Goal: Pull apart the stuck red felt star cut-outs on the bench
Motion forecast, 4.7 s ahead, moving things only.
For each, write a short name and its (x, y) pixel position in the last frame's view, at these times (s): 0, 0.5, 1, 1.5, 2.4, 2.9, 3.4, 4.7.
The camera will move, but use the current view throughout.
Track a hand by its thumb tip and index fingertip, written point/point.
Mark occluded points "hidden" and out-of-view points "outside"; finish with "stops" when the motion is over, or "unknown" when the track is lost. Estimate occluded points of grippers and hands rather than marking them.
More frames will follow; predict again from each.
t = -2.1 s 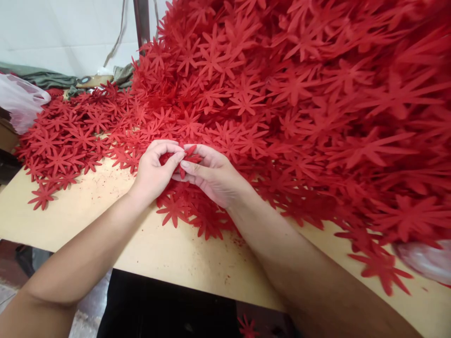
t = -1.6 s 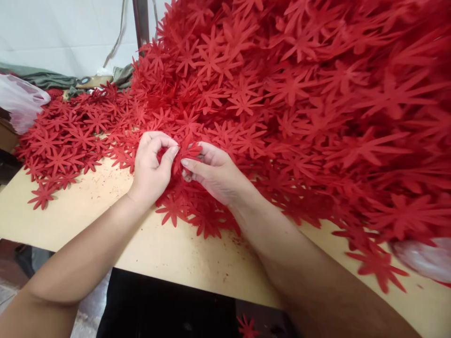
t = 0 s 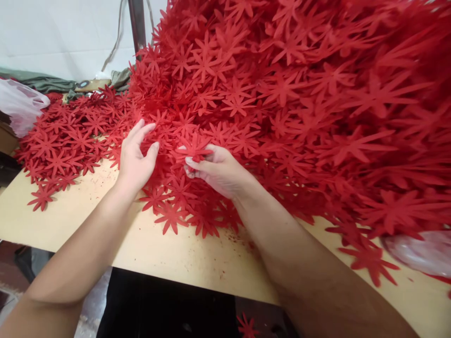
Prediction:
stack of red felt stars: (194, 150) (191, 153) (194, 155) (184, 157) (194, 148) (189, 148) (184, 149) (181, 156)
left hand: (162, 145)/(156, 130) (186, 162)/(185, 152) (185, 163)/(190, 152) (170, 143)/(167, 151) (164, 148)/(174, 143) (182, 158)/(180, 142) (186, 153)/(180, 160) (181, 148)/(177, 162)
right hand: (182, 162)/(185, 155) (186, 158)/(188, 158) (182, 161)/(185, 162) (177, 172)/(183, 172) (192, 149)/(200, 148) (184, 147)/(197, 155) (192, 137)/(188, 165) (185, 153)/(184, 156)

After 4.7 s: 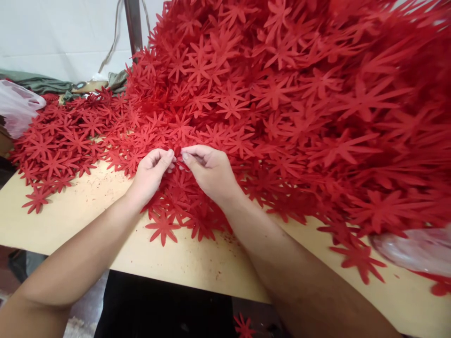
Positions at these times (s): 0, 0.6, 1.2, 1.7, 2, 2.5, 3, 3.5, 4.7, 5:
stack of red felt stars: (178, 157) (175, 157) (174, 154) (176, 157) (177, 155) (176, 154) (202, 148) (187, 148) (193, 148) (183, 153)
left hand: (177, 149)/(174, 163) (178, 163)/(176, 160) (180, 156)/(169, 158) (180, 163)/(166, 165) (179, 160)/(166, 166) (170, 148)/(169, 158) (159, 142)/(151, 145) (169, 146)/(169, 152) (160, 147)/(163, 141) (183, 157)/(180, 152)
right hand: (181, 154)/(180, 158) (171, 162)/(181, 156) (188, 146)/(184, 147) (170, 161)/(175, 153) (170, 160)/(176, 154) (177, 154)/(185, 166) (200, 139)/(211, 139) (186, 143)/(201, 154) (192, 150)/(199, 143) (179, 153)/(191, 159)

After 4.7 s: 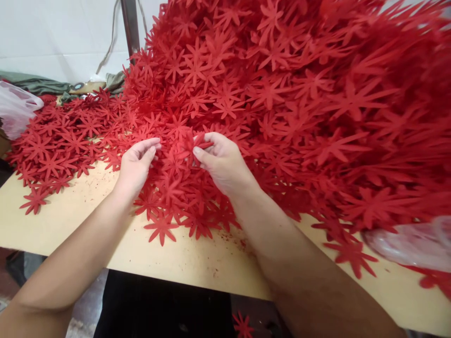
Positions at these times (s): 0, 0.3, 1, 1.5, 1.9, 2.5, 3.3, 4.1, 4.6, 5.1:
stack of red felt stars: (190, 148) (181, 153) (173, 158) (172, 153) (186, 147) (180, 154) (176, 155) (179, 152) (177, 154) (148, 136)
left hand: (158, 148)/(161, 142) (180, 157)/(177, 152) (172, 149)/(160, 155) (172, 148)/(165, 151) (138, 130)/(141, 136) (175, 155)/(175, 145) (159, 146)/(162, 150) (179, 161)/(176, 139) (170, 151)/(174, 148) (141, 135)/(142, 140)
right hand: (189, 150)/(196, 143) (177, 153)/(189, 159) (163, 165)/(174, 163) (169, 156)/(177, 161) (182, 147)/(195, 151) (173, 155)/(184, 158) (177, 147)/(186, 155) (175, 153)/(186, 162) (169, 156)/(168, 159) (176, 146)/(184, 159)

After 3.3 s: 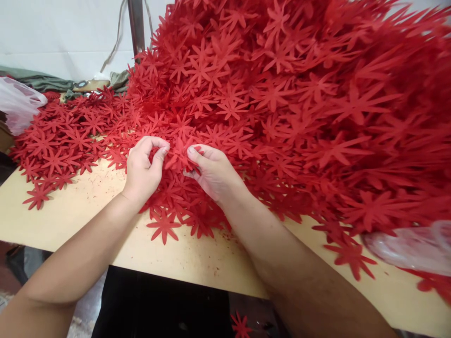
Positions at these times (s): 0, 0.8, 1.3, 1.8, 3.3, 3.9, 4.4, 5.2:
stack of red felt stars: (179, 154) (182, 150) (180, 153) (151, 135) (185, 157) (185, 158) (193, 156) (187, 150)
red felt star: hidden hidden hidden (189, 163) (224, 135) hidden hidden hidden
left hand: (163, 144)/(165, 149) (181, 160)/(179, 137) (173, 150)/(177, 147) (144, 133)/(145, 138) (176, 150)/(172, 151) (182, 154)/(180, 156) (187, 158)/(192, 156) (172, 150)/(171, 136)
right hand: (180, 146)/(189, 154) (178, 152)/(189, 161) (173, 154)/(171, 158) (180, 144)/(187, 158) (216, 130)/(228, 131) (182, 147)/(186, 155) (189, 140)/(196, 150) (190, 139)/(196, 147)

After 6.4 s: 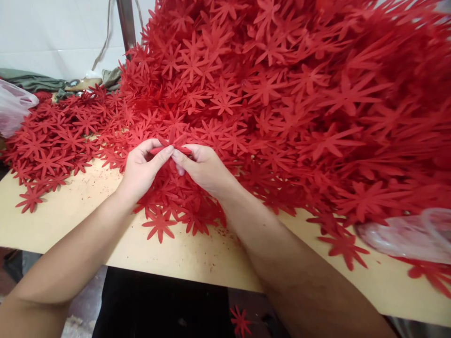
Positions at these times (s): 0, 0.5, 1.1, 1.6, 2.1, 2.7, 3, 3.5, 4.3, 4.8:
stack of red felt stars: (174, 145) (170, 146) (174, 147) (190, 141) (177, 152) (172, 155) (171, 155) (179, 151) (181, 151) (178, 151)
left hand: (176, 146)/(169, 153) (169, 141)/(156, 156) (175, 146)/(172, 159) (162, 149)/(159, 147) (184, 159)/(178, 147) (176, 153)/(165, 159) (175, 145)/(158, 163) (182, 158)/(172, 160) (176, 159)/(170, 160) (180, 153)/(161, 164)
right hand: (165, 150)/(178, 166) (166, 150)/(180, 150) (177, 152)/(183, 156) (194, 145)/(208, 143) (171, 160)/(183, 160) (173, 144)/(184, 153) (167, 154)/(176, 154) (181, 143)/(193, 146) (184, 131)/(197, 146) (180, 143)/(187, 148)

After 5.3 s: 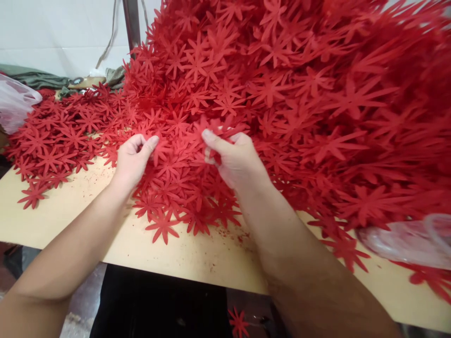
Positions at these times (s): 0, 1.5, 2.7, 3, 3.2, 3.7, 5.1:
stack of red felt stars: (166, 147) (167, 148) (162, 149) (174, 152) (173, 153) (178, 151) (172, 152)
left hand: (164, 137)/(150, 152) (161, 144)/(158, 145) (159, 144)/(152, 146) (174, 146)/(164, 150) (176, 147)/(165, 157) (174, 146)/(161, 154) (177, 150)/(163, 159)
right hand: (199, 130)/(208, 140) (185, 138)/(189, 146) (204, 140)/(204, 135) (193, 138)/(195, 127) (170, 152)/(180, 156) (194, 133)/(200, 144) (176, 153)/(177, 140)

